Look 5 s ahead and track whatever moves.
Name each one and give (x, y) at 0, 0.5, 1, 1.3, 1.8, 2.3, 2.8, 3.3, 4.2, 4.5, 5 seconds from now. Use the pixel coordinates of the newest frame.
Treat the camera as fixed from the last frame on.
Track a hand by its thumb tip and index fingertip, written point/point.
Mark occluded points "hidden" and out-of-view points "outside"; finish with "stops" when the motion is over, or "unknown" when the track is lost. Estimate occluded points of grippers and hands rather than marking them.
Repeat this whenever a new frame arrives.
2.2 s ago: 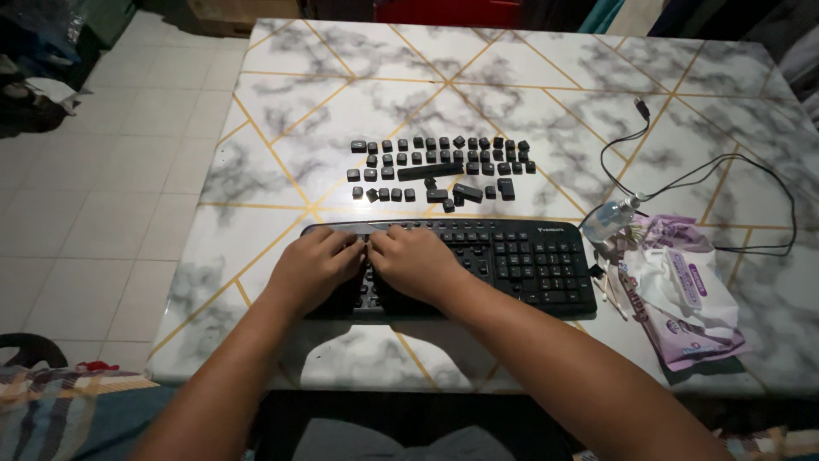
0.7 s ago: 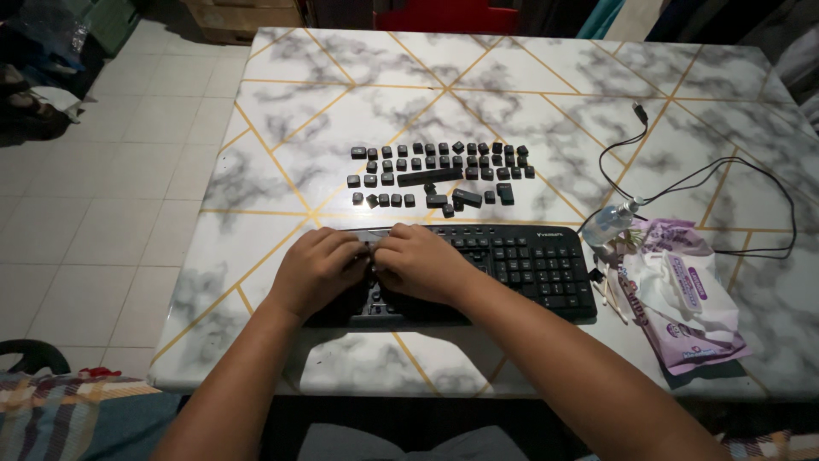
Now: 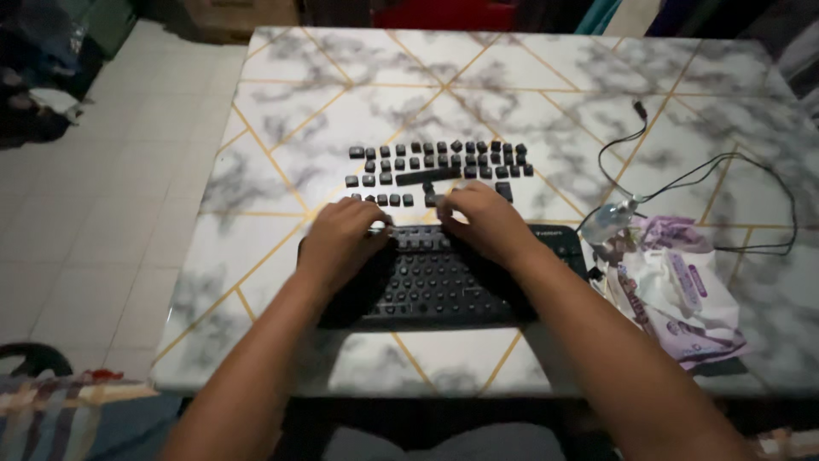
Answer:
small black keycap: (379, 225) (430, 212) stops
small black keycap: (442, 210) (465, 212) stops
small black keycap: hidden hidden hidden hidden hidden hidden hidden hidden hidden (342, 260) (468, 208)
left hand: (388, 235)/(383, 226) (427, 215)/(422, 215) (345, 229)/(342, 227) (326, 262)/(321, 251) (331, 273)/(331, 257) (328, 271)/(329, 256) (332, 269)/(329, 255) (330, 269)/(328, 258) (328, 273)/(331, 256) (316, 275)/(336, 258) (329, 271)/(329, 260)
right hand: (445, 224)/(445, 215) (470, 216)/(466, 204) (413, 241)/(407, 229) (357, 268)/(351, 250) (354, 265)/(347, 256) (359, 264)/(345, 256) (353, 268)/(345, 254) (354, 272)/(348, 260) (346, 277)/(350, 268) (345, 274)/(345, 259) (465, 218)/(465, 202)

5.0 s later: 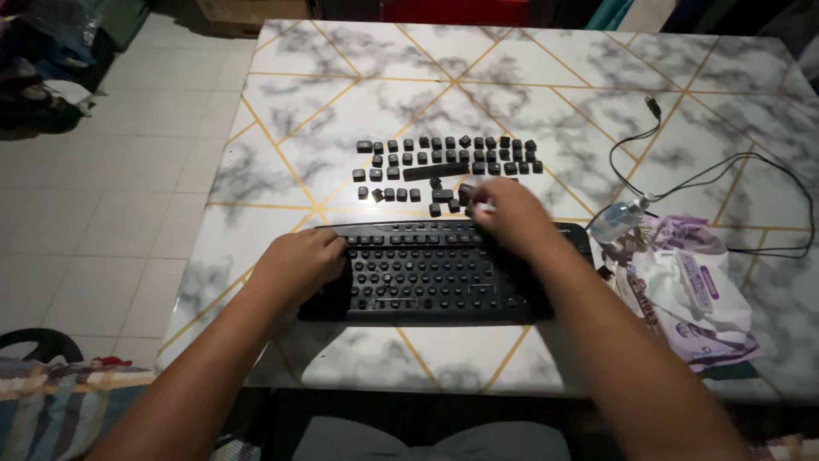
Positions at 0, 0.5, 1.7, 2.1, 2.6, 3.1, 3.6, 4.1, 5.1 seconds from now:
small black keycap: hidden hidden (356, 218) (413, 204) stops
left hand: (336, 263)/(336, 252) (332, 265)/(334, 254) (358, 234)/(357, 225) (415, 214)/(413, 206) (393, 204)/(391, 201) (305, 270)/(309, 247) (307, 271)/(313, 253) (314, 279)/(307, 264) (319, 277)/(306, 266)
right hand: (474, 211)/(474, 196) (492, 215)/(491, 202) (498, 206)/(498, 196) (497, 207)/(496, 199) (497, 207)/(496, 200) (443, 225)/(438, 212) (328, 265)/(322, 246) (324, 262)/(331, 255) (330, 257)/(331, 252)

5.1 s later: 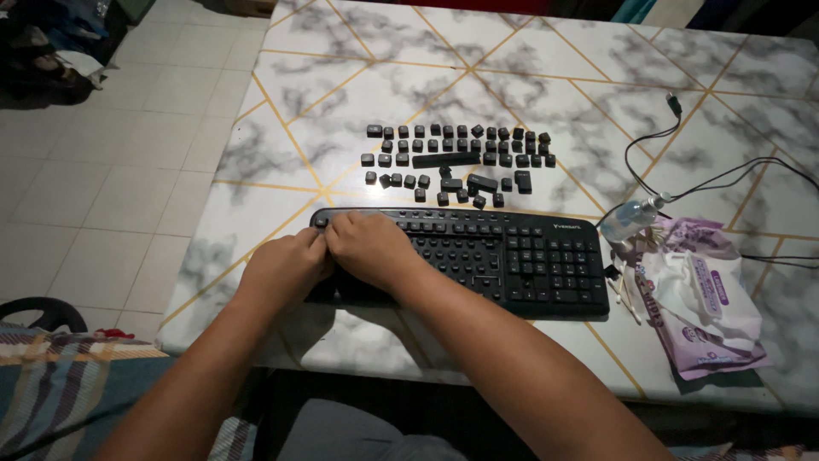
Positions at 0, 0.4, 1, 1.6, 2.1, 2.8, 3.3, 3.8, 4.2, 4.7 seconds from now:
wide black keycap: hidden hidden hidden (326, 238) (364, 199) (380, 191) stops
left hand: (329, 264)/(317, 252) (324, 261)/(318, 238) (318, 265)/(317, 239) (318, 251)/(324, 233) (363, 211)/(359, 198) (368, 200)/(369, 179) (327, 212)/(325, 204) (322, 246)/(324, 230) (327, 243)/(322, 237) (321, 246)/(324, 237)
right hand: (341, 244)/(342, 239) (333, 251)/(329, 236) (333, 256)/(336, 251) (339, 246)/(338, 241) (373, 210)/(375, 199) (407, 227)/(412, 211) (367, 241)/(363, 226) (342, 242)/(343, 231) (332, 243)/(340, 237) (334, 247)/(341, 240)

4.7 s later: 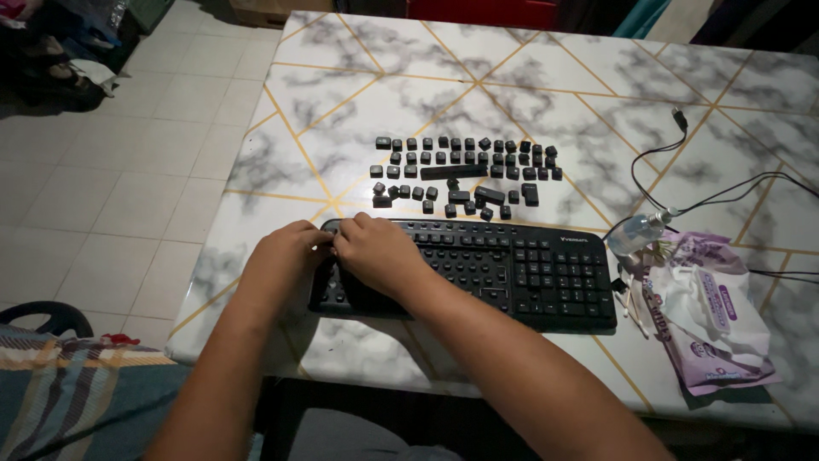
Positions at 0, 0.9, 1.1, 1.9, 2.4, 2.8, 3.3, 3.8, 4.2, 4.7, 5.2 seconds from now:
small black keycap: hidden hidden (341, 240) (413, 204) stops
small black keycap: hidden hidden hidden hidden hidden hidden hidden (355, 204) (360, 200) (363, 199) (370, 195)
left hand: (328, 253)/(330, 244) (330, 251)/(331, 245) (338, 252)/(327, 251) (337, 251)/(321, 249) (334, 251)/(319, 245) (331, 251)/(322, 239) (339, 250)/(332, 246) (363, 211)/(355, 197) (371, 204)/(364, 193) (364, 201)/(358, 184) (374, 250)/(363, 216)
right hand: (341, 254)/(348, 247) (346, 256)/(346, 249) (346, 251)/(354, 242) (410, 209)/(416, 206) (358, 302)/(368, 228) (359, 303)/(373, 229) (360, 302)/(373, 229) (360, 303)/(372, 230) (361, 304)/(374, 231) (362, 304)/(374, 231) (408, 262)/(409, 236)

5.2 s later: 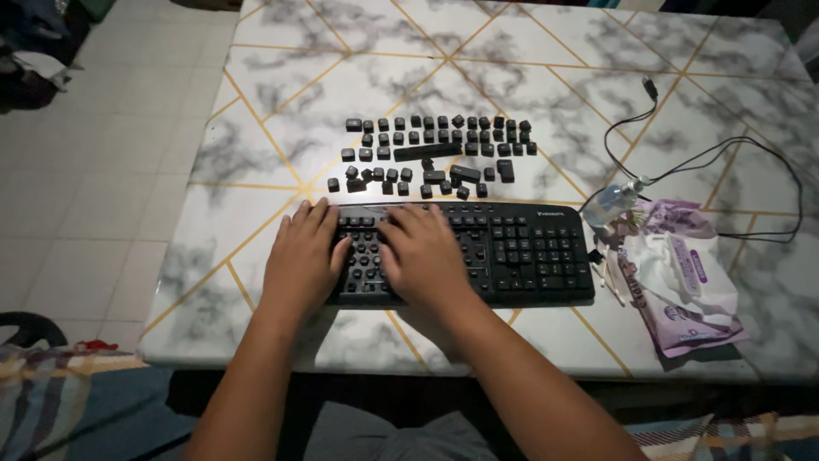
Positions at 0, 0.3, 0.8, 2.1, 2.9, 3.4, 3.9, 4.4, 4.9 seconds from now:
cotton swab: hidden hidden hidden hidden (605, 213) (521, 222) (437, 240) (429, 259) (422, 253)
left hand: (347, 241)/(333, 208) (348, 245)/(328, 210) (455, 254)/(448, 207) (583, 262)/(594, 224) (575, 268)/(581, 232) (511, 268)/(516, 227) (426, 268)/(422, 229) (405, 278)/(390, 228) (395, 270)/(387, 247)
right hand: (381, 251)/(381, 225) (499, 258)/(499, 235) (559, 257)/(572, 225) (618, 244)/(620, 235) (606, 222)/(603, 203) (526, 223)/(527, 220) (445, 246)/(447, 238) (431, 272)/(431, 261) (430, 261)/(431, 251)

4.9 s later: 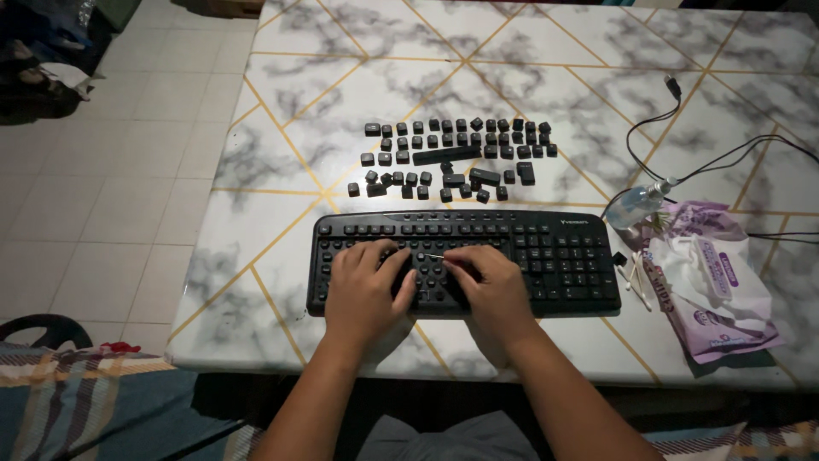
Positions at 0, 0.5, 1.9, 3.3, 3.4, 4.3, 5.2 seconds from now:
small black keycap: (325, 229) (325, 229) (325, 229) (328, 220) (327, 219) (340, 204) (338, 203)
cotton swab: (440, 257) (391, 236) (333, 218) (336, 213) (336, 214) (380, 245) (381, 236)
left hand: (413, 275)/(405, 252) (374, 251)/(365, 233) (322, 232)/(320, 221) (327, 227)/(324, 218) (324, 222)/(323, 213) (343, 206)/(343, 200) (356, 233)/(345, 212)
right hand: (448, 265)/(449, 255) (406, 251)/(395, 233) (349, 218)/(349, 222) (345, 217)/(348, 215) (345, 216)/(348, 214) (382, 247)/(387, 241) (389, 242)/(393, 234)

